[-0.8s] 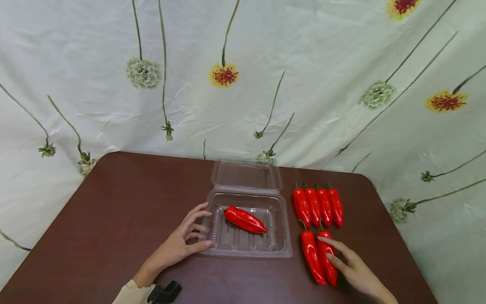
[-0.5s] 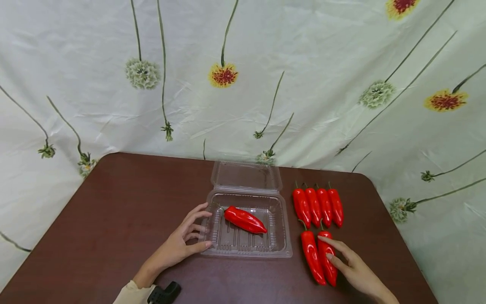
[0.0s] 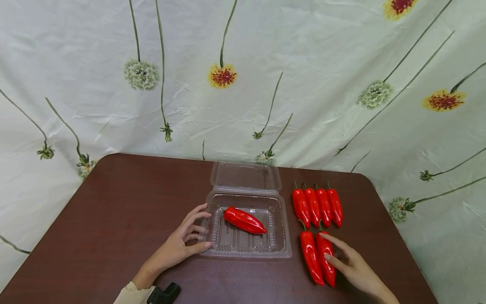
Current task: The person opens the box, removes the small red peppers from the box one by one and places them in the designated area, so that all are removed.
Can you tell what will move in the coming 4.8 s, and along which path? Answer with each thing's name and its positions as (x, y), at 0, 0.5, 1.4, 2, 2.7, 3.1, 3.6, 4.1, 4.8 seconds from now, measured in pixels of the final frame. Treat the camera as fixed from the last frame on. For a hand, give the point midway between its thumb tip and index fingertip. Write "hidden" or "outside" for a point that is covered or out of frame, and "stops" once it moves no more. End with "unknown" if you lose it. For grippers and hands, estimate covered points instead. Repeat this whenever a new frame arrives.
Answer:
small red pepper: (244, 220) (244, 220) (244, 220) (244, 220) (244, 220) (243, 222) (242, 227) (246, 222) (299, 219)
right hand: (312, 245) (313, 244) (317, 240) (283, 222) (235, 216) (225, 223) (226, 225) (228, 218) (282, 212)

